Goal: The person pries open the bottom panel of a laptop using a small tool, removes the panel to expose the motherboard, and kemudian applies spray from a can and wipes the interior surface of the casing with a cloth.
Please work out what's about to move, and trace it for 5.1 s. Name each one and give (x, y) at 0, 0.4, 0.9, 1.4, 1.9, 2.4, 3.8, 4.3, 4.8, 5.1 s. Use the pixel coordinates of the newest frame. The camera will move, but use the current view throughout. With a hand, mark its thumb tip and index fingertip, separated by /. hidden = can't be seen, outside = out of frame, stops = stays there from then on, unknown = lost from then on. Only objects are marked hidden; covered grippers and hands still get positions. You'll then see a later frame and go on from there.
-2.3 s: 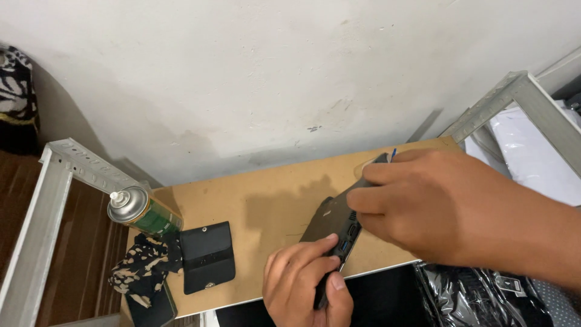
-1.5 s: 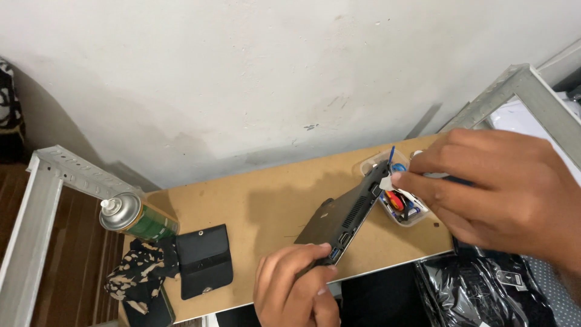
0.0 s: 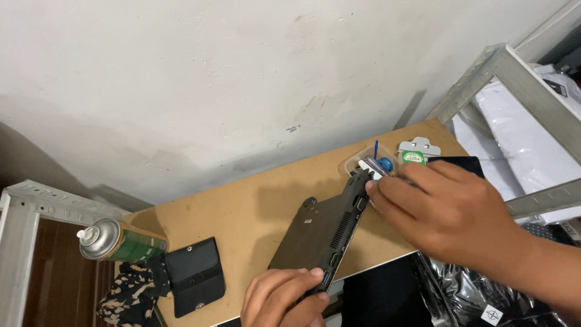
laptop body with motherboard: (334, 238) (327, 247) (312, 234) (318, 228) (305, 207) (296, 200) (305, 201) (317, 204) (323, 210) (330, 167)
black laptop bottom panel: (318, 236) (311, 243) (307, 231) (313, 224) (293, 204) (285, 196) (292, 197) (301, 198) (307, 204) (324, 166)
flat metal pry tool with blue and yellow handle: hidden hidden (418, 202) (386, 231) (342, 271) (330, 272) (348, 281) (360, 170) (342, 141) (375, 179)
left hand: (316, 300)/(329, 291) (351, 294)/(331, 297) (339, 297)/(331, 291) (316, 310)/(314, 279) (320, 297)/(298, 240) (310, 279)/(304, 243) (308, 293)/(314, 248) (323, 297)/(322, 257) (337, 303)/(342, 271) (314, 251)/(317, 247)
right hand: (378, 188)/(382, 191) (395, 199)/(392, 204) (405, 205)/(393, 191) (377, 253)/(351, 221) (317, 299)/(310, 248) (306, 289)/(296, 238) (321, 294)/(314, 254) (341, 161)/(338, 145) (316, 144)/(324, 136) (337, 159)/(351, 150)

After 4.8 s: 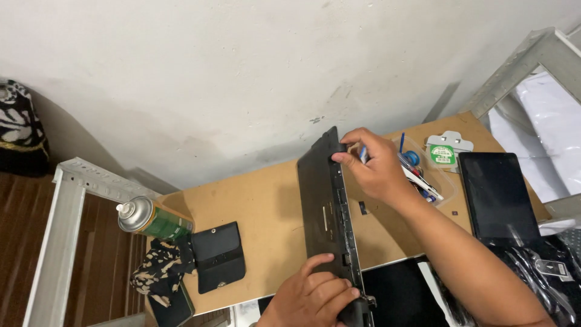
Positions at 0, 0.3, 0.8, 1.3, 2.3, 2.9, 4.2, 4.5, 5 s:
laptop body with motherboard: (340, 225) (349, 182) (330, 209) (322, 236) (300, 230) (274, 237) (296, 217) (294, 214) (290, 221)
black laptop bottom panel: (323, 218) (342, 180) (320, 208) (311, 231) (290, 226) (271, 234) (288, 215) (287, 213) (284, 217)
flat metal pry tool with blue and yellow handle: (363, 153) (396, 202) (387, 245) (379, 286) (314, 241) (334, 243) (337, 219) (338, 228) (364, 163)
left hand: (350, 324)/(357, 290) (329, 264)/(332, 261) (309, 280)/(288, 254) (297, 284)/(269, 291) (280, 283)/(260, 290) (271, 293)/(269, 294) (278, 259)/(263, 271) (278, 254)/(263, 268) (283, 253)/(270, 265)
right hand: (335, 155)/(344, 147) (356, 177)/(371, 171) (318, 277)/(332, 283) (348, 325)/(358, 259) (340, 235)/(323, 238) (325, 253)/(358, 267) (279, 227)/(300, 233) (284, 229)/(294, 228) (321, 182)/(303, 202)

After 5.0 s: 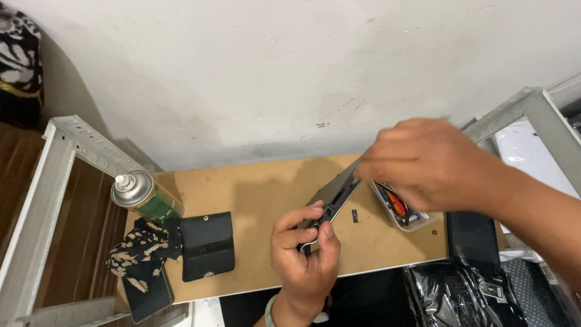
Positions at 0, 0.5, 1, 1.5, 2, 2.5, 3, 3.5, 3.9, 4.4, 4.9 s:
laptop body with motherboard: (336, 194) (342, 185) (345, 173) (348, 175) (344, 181) (345, 177) (350, 185) (340, 193) (332, 199) (338, 187) (335, 190)
black laptop bottom panel: (330, 190) (334, 181) (338, 169) (340, 171) (336, 176) (338, 173) (342, 180) (333, 187) (330, 193) (335, 180) (332, 184)
flat metal pry tool with blue and yellow handle: (429, 145) (448, 101) (439, 99) (437, 111) (434, 124) (431, 137) (448, 131) (444, 152) (440, 169) (436, 188) (441, 167)
left hand: (324, 225)/(310, 235) (330, 231)/(316, 239) (326, 221)/(313, 223) (334, 222)/(319, 229) (328, 222)/(312, 230) (329, 221)/(315, 228) (340, 230)/(323, 238) (333, 225)/(315, 238) (325, 226)/(303, 235) (329, 218)/(312, 231) (320, 218)/(309, 237)
right hand: (384, 157)/(360, 175) (425, 117)/(409, 128) (396, 117)/(399, 123) (401, 130)/(400, 133) (383, 145)/(388, 149) (383, 151)/(381, 150) (394, 160)/(395, 159) (401, 165)/(410, 177) (412, 189)/(408, 199) (393, 187)/(390, 184) (403, 185)/(386, 184)

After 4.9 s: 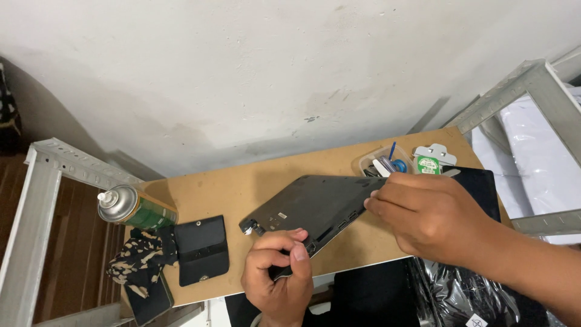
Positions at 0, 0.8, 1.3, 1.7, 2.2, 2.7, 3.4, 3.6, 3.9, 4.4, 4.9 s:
laptop body with motherboard: (314, 213) (319, 217) (321, 216) (320, 222) (314, 223) (310, 228) (306, 243) (308, 239) (308, 239) (308, 234) (326, 230)
black laptop bottom panel: (310, 206) (314, 210) (315, 209) (313, 215) (307, 216) (303, 220) (296, 222) (298, 218) (297, 217) (304, 214) (315, 210)
flat metal pry tool with blue and yellow handle: (431, 180) (427, 196) (407, 204) (383, 226) (384, 248) (385, 258) hidden hidden hidden hidden (416, 149)
left hand: (297, 246)/(287, 266) (289, 252)/(281, 270) (298, 253)/(287, 266) (293, 260)/(286, 275) (294, 259)/(284, 272) (312, 255)/(284, 276) (314, 261)/(295, 261) (294, 261)/(265, 238) (288, 257)/(266, 231) (286, 251)/(267, 227) (293, 261)/(284, 239)
right hand: (390, 202)/(371, 200) (373, 215)/(368, 213) (384, 226)/(361, 223) (344, 252)/(341, 245) (330, 255)/(330, 248) (319, 265)/(319, 254) (327, 230)/(327, 241) (332, 223)/(307, 227) (316, 222)/(308, 222) (316, 222)/(307, 217) (356, 217)/(356, 172)

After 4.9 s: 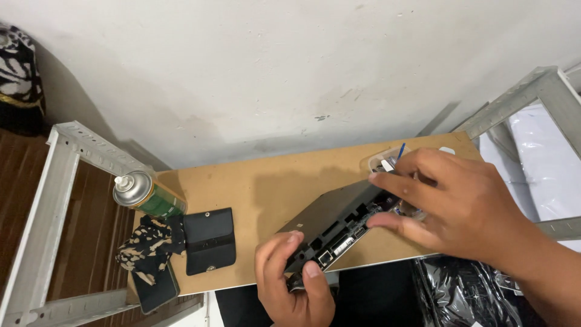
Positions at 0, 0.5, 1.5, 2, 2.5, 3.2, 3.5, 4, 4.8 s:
laptop body with motherboard: (341, 233) (315, 227) (313, 218) (316, 218) (315, 218) (317, 222) (312, 226) (315, 219) (343, 221)
black laptop bottom panel: (330, 213) (310, 212) (308, 213) (310, 212) (308, 211) (315, 217) (318, 221) (380, 273) outside
flat metal pry tool with blue and yellow handle: (436, 156) (414, 193) (365, 216) (403, 201) (404, 207) (387, 195) (379, 190) (466, 240) (551, 287)
small black rectangular piece: hidden hidden (360, 199) (395, 190) (417, 183) (425, 184) stops
left hand: (308, 262)/(298, 239) (273, 265)/(263, 258) (262, 274)/(259, 274) (258, 272)/(247, 265) (260, 277)/(245, 264) (247, 257)/(241, 240) (242, 250)/(231, 231) (243, 246)/(236, 225) (274, 170)/(281, 165)
right hand: (370, 222)/(374, 177) (343, 235)/(353, 219) (363, 211)/(363, 188) (395, 197)/(396, 191) (406, 206)/(411, 208) (337, 172)/(346, 159) (359, 183)/(370, 169) (443, 245)/(457, 247) (542, 318)/(531, 306)

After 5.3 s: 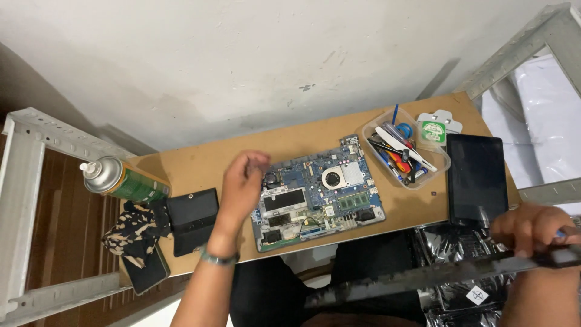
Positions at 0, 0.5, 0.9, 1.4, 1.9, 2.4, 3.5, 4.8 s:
black laptop bottom panel: (436, 277) (314, 216) (304, 199) (315, 198) (322, 194) (322, 197) (316, 197) (316, 192)
flat metal pry tool with blue and yellow handle: (561, 234) (453, 223) (409, 223) (412, 216) (415, 210) (417, 205) (415, 201) (413, 196)
left hand: (254, 172)/(268, 161) (181, 188)/(227, 184) (235, 259)/(216, 221) (221, 248)/(226, 211) (243, 228)/(238, 204) (243, 225)/(239, 202) (241, 227)/(236, 203) (246, 222)/(239, 200)
right hand: (565, 238)/(543, 250) (411, 238)/(413, 228) (411, 195)/(402, 171) (397, 196)/(390, 186) (402, 192)/(396, 178) (401, 199)/(394, 185) (393, 197)/(390, 187) (392, 192)/(388, 180)

